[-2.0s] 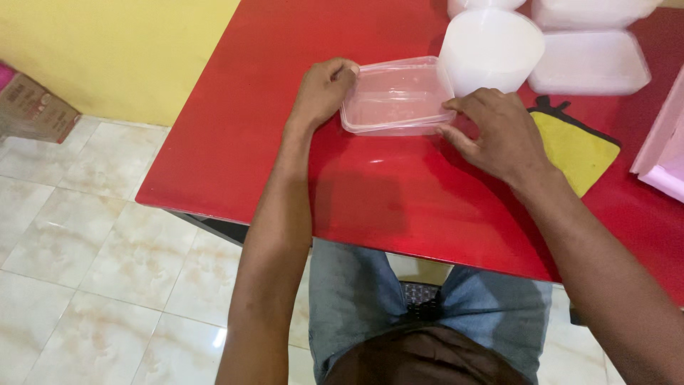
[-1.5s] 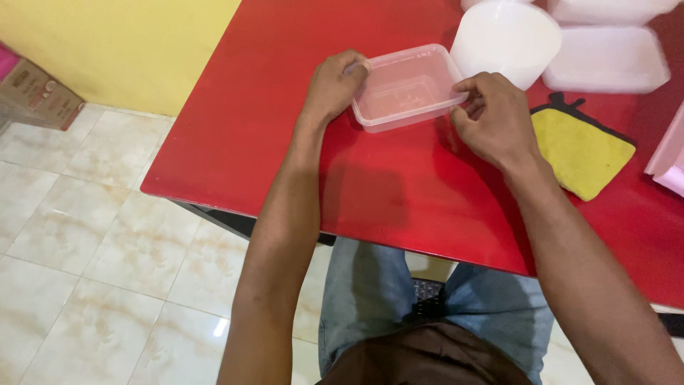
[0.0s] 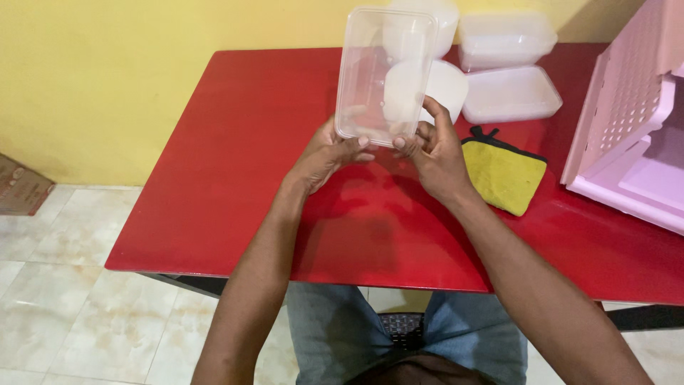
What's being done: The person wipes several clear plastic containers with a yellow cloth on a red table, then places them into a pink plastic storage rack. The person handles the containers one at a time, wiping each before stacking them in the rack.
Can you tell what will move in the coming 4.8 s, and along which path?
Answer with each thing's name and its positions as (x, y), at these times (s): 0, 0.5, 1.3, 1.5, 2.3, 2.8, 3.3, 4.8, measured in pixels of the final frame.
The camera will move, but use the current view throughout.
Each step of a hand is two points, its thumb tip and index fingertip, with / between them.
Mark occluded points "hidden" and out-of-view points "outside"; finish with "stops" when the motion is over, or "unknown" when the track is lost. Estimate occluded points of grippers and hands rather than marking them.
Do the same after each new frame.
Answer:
clear rectangular container with lid: (385, 77) (385, 80) (386, 84) (387, 87) (387, 113) (387, 121) (384, 139) (385, 198)
left hand: (366, 136)/(366, 109) (362, 135)/(365, 129) (354, 135)/(364, 123) (360, 141)/(367, 125) (357, 137)/(371, 134) (352, 131)/(367, 129) (339, 117)/(362, 119) (364, 127)/(377, 164)
right hand: (396, 137)/(418, 96) (385, 149)/(418, 94) (385, 154)/(419, 93) (387, 155)/(422, 95) (425, 123)/(404, 120) (428, 123)/(406, 121) (422, 125)/(407, 124) (416, 134)/(399, 164)

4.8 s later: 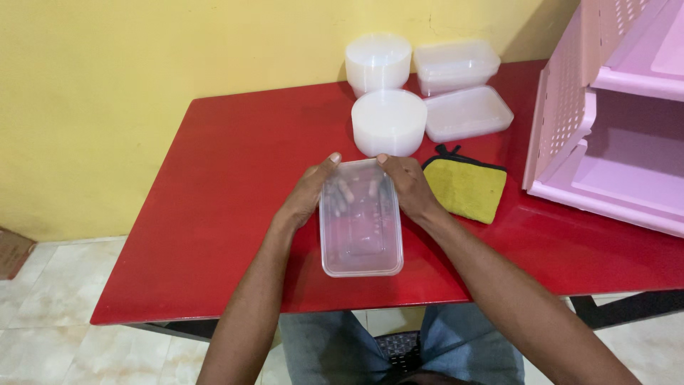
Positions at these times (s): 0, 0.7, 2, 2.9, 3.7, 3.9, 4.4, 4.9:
clear rectangular container with lid: (360, 217) (357, 222) (333, 151) (376, 124) outside outside outside outside
left hand: (334, 154)/(351, 186) (336, 156)/(351, 187) (302, 145)/(315, 156) (344, 164)/(340, 132) (569, 187)/(595, 118) (590, 170)/(612, 99) (569, 190)/(590, 126) (558, 185)/(566, 122)
right hand: (381, 157)/(370, 185) (376, 156)/(361, 177) (379, 165)/(376, 140) (426, 180)/(433, 172) outside outside outside outside

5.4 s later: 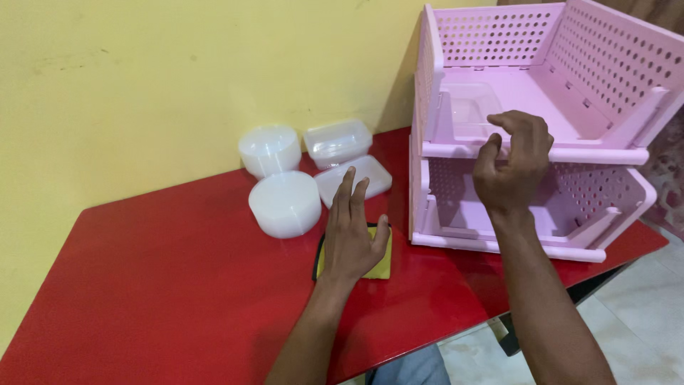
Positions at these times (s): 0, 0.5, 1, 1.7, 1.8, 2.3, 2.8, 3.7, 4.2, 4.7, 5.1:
clear rectangular container: (338, 140) (338, 140) (338, 140) (329, 143) (329, 143) (329, 138) (297, 129) (247, 230) (286, 241) (286, 247) (273, 233)
yellow cloth with black trim: (358, 252) (358, 252) (358, 252) (358, 252) (358, 252) (358, 252) (358, 252) (337, 257) (328, 193) (267, 235) (259, 254)
left hand: (383, 218)/(362, 178) (313, 200)/(288, 170) (280, 207)/(259, 181) (278, 209)/(261, 185) (279, 210)/(261, 186) (279, 209)/(263, 185) (281, 201)/(235, 168) (209, 229)/(218, 200) (236, 229)/(265, 202) (231, 229)/(276, 215) (200, 225)/(253, 195)
right hand: (495, 139)/(491, 124) (344, 194)/(333, 184) (333, 160)/(326, 149) (339, 152)/(333, 151) (337, 152)/(333, 152) (330, 139)/(329, 141) (302, 150)/(305, 143) (342, 281)/(337, 259) (333, 196)/(336, 192) (266, 273)/(258, 227) (278, 278)/(253, 269)

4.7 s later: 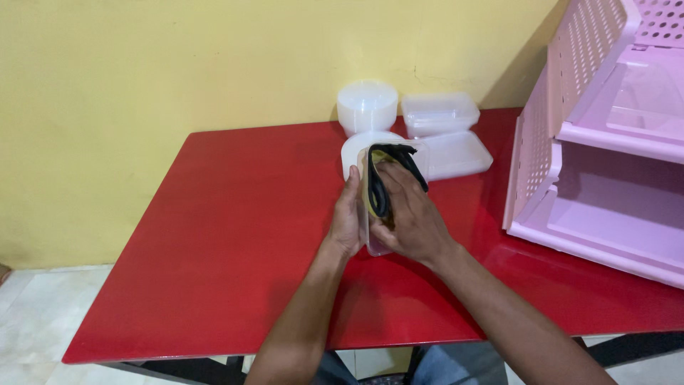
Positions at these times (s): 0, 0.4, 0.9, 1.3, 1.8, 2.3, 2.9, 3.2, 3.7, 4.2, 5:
clear rectangular container: (383, 201) (377, 184) (387, 203) (387, 195) (394, 197) (400, 194) (401, 195) (400, 192) (390, 185) (381, 183) (395, 197)
yellow cloth with black trim: (387, 182) (374, 198) (389, 181) (382, 191) (396, 175) (402, 177) (411, 176) (412, 169) (404, 180) (393, 190) (410, 177)
left hand: (347, 170)/(385, 167) (326, 159)/(372, 141) (349, 172)/(379, 161) (344, 161)/(385, 148) (348, 166)/(383, 158) (357, 168)/(394, 168) (368, 171)/(396, 189) (368, 168)/(400, 181) (351, 171)/(374, 149) (339, 164)/(371, 143) (358, 168)/(389, 163)
right hand: (373, 219)/(378, 173) (383, 226)/(365, 211) (386, 215)/(374, 175) (381, 213)/(378, 202) (395, 191)/(391, 170) (394, 201)/(387, 176) (401, 187)/(398, 166) (411, 181)/(406, 160) (396, 195)/(391, 171) (396, 207)/(383, 186) (400, 199)/(381, 169)

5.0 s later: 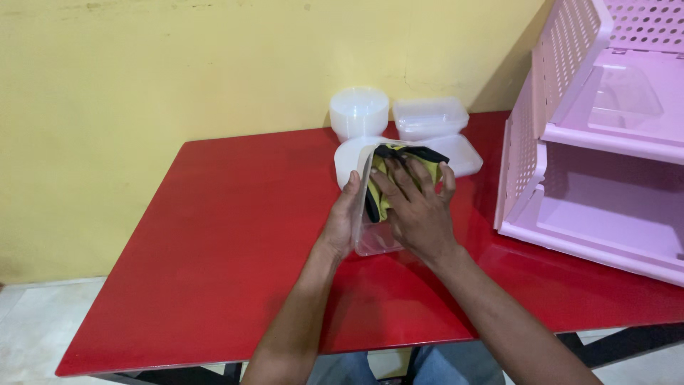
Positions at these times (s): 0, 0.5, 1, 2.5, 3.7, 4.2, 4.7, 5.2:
clear rectangular container: (387, 199) (383, 198) (382, 192) (364, 183) (387, 193) (365, 182) (371, 193) (350, 179)
yellow cloth with black trim: (401, 180) (393, 181) (379, 198) (365, 218) (386, 181) (381, 191) (398, 169) (357, 214)
left hand: (349, 172)/(380, 166) (343, 168)/(379, 166) (336, 168)/(376, 156) (320, 163)/(354, 144) (347, 168)/(377, 162) (330, 164)/(352, 143) (345, 168)/(367, 149) (317, 166)/(340, 143)
right hand: (392, 201)/(372, 172) (386, 210)/(367, 177) (382, 224)/(360, 211) (376, 232)/(355, 224) (391, 203)/(375, 174) (387, 217)/(374, 202) (398, 199)/(382, 174) (373, 223)/(351, 207)

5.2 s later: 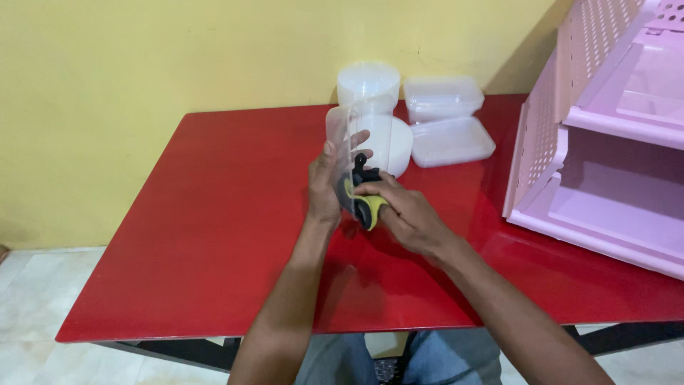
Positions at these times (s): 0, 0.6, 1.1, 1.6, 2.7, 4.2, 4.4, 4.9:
clear rectangular container: (358, 159) (375, 166) (379, 164) (395, 176) (410, 187) (390, 172) (390, 170) (389, 162)
yellow cloth with black trim: (363, 196) (389, 201) (393, 196) (410, 177) (431, 165) (388, 199) (405, 165) (405, 165)
left hand: (324, 144)/(348, 122) (347, 156)/(361, 125) (345, 157)/(366, 129) (368, 168)/(390, 154) (386, 173)/(413, 157) (353, 158)/(380, 133) (355, 158)/(375, 132) (371, 166)/(356, 126)
right hand: (380, 206)/(358, 189) (396, 190)/(378, 183) (393, 206)/(381, 180) (409, 188)/(401, 158) (430, 154)/(448, 160) (387, 197)/(378, 189) (415, 165)/(402, 153) (411, 178)/(406, 154)

